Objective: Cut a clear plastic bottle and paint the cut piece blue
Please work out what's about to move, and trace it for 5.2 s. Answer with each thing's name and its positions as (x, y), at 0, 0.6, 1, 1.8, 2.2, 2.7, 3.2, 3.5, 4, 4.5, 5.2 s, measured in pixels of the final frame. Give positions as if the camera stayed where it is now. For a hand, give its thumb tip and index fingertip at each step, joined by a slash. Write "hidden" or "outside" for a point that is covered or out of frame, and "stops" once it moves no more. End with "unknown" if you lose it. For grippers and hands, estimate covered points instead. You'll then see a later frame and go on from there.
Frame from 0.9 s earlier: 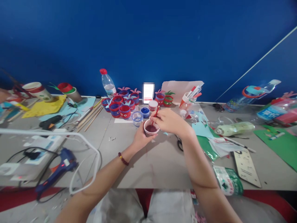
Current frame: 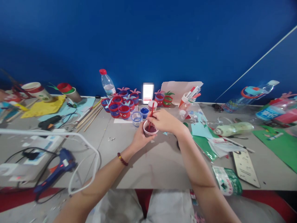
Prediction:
red paintbrush: (152, 115) (157, 115) (157, 115) (154, 112) (156, 112) (153, 113) (154, 116) (155, 118) (155, 116) (154, 116) (157, 111)
right hand: (149, 118)/(151, 126) (153, 116)/(155, 125) (153, 118)/(153, 124) (152, 113)/(152, 117) (153, 115)/(155, 122) (150, 116)/(150, 122) (153, 118)/(151, 125) (154, 121)/(152, 129) (153, 121)/(151, 128) (153, 120)/(151, 127) (153, 113)/(151, 118)

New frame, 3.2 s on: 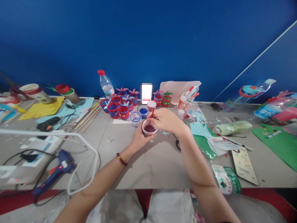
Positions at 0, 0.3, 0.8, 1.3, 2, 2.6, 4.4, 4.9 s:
red paintbrush: (152, 116) (153, 118) (154, 116) (152, 116) (155, 111) (152, 115) (169, 126) (169, 126)
right hand: (151, 118)/(149, 125) (152, 121)/(151, 128) (151, 121)/(150, 128) (151, 120)/(149, 126) (151, 113)/(150, 118) (152, 117)/(150, 124) unknown

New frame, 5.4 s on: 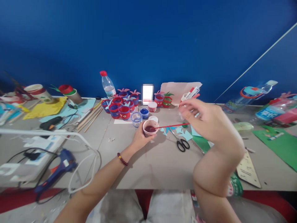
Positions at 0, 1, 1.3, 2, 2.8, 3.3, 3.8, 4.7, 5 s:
red paintbrush: (170, 126) (161, 116) (161, 116) (163, 114) (160, 120) (159, 117) (160, 114) (157, 117) (159, 119)

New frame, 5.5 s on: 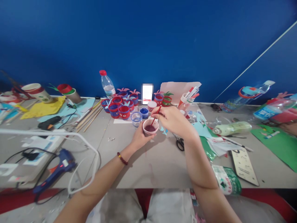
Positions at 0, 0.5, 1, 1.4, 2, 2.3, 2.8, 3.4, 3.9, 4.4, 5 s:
right hand: (156, 114)/(152, 120) (156, 115)/(153, 120) (156, 111)/(154, 115) (155, 115)/(152, 120) (156, 118)/(151, 124) (155, 116)/(150, 119) (156, 109)/(154, 107) (153, 112)/(152, 116) (153, 114)/(152, 117) (153, 115)/(152, 118) (152, 112)/(154, 115)

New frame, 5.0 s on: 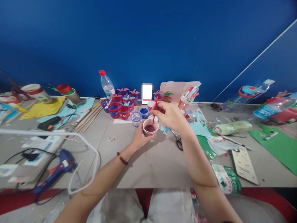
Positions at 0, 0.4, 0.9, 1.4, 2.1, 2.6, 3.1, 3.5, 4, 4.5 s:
right hand: (152, 111)/(154, 115) (152, 113)/(153, 117) (153, 112)/(153, 116) (153, 114)/(154, 118) (153, 109)/(156, 111) (155, 111)/(157, 113) (155, 112)/(157, 114) (156, 111)/(156, 113) (154, 108)/(155, 107) (152, 109)/(153, 110)

